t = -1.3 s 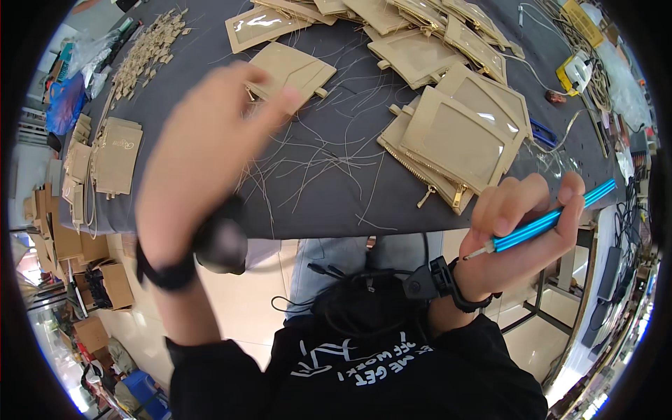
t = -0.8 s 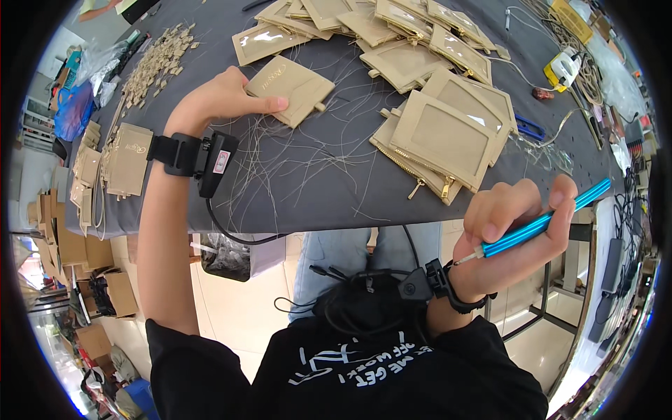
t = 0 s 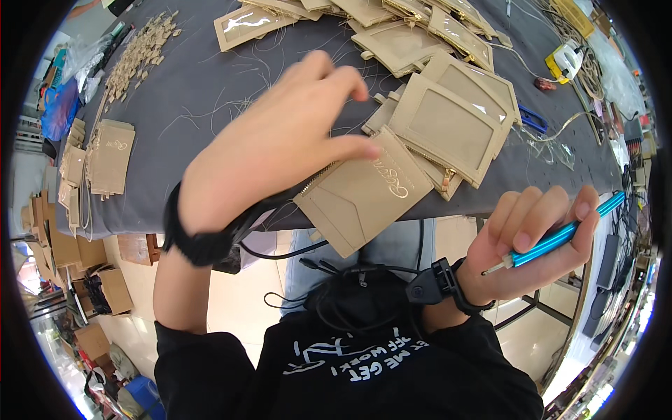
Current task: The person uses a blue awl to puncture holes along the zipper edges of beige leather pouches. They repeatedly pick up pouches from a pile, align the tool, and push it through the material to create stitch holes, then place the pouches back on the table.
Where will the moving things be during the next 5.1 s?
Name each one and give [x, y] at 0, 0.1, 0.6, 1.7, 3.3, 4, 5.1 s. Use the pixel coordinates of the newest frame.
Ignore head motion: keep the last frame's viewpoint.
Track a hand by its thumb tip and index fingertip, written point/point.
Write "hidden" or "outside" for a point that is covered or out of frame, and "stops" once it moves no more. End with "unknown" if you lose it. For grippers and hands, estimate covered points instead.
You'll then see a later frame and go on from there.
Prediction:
blue pen-shaped awl: [554, 239] [552, 231] [416, 146] [370, 151] [395, 165] [507, 240] [372, 144]
beige leather zipper pouch: [364, 192] [375, 189] [354, 194] [339, 199] [347, 188] [372, 193] [343, 184]
left hand: [363, 152]/[353, 102] [335, 187]/[327, 126] [315, 209]/[294, 182] [288, 221]/[288, 210] [280, 213]/[273, 201] [295, 207]/[294, 193] [284, 187]/[280, 185]
right hand: [599, 218]/[583, 203] [597, 211]/[577, 192] [471, 123]/[427, 106] [361, 105]/[372, 109] [413, 115]/[396, 100] [562, 201]/[527, 173] [365, 111]/[375, 110]

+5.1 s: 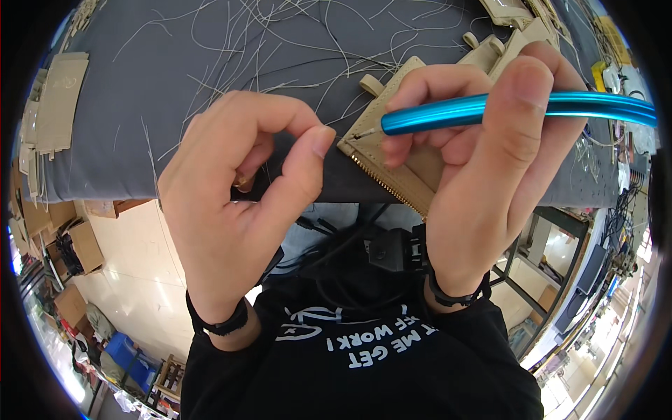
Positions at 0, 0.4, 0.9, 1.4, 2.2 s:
blue pen-shaped awl: [504, 106] [507, 108] [505, 111] [507, 115] [604, 263]
beige leather zipper pouch: [412, 145] [414, 144] [411, 144] [407, 141] [479, 174]
left hand: [305, 133]/[298, 129] [301, 133]/[292, 132] [281, 147]/[276, 146] [261, 152]/[253, 130] [380, 191]/[450, 163]
right hand: [557, 66]/[496, 53] [592, 67]/[510, 46] [553, 71]/[499, 52] [573, 84]/[518, 56] [624, 259]/[630, 242]

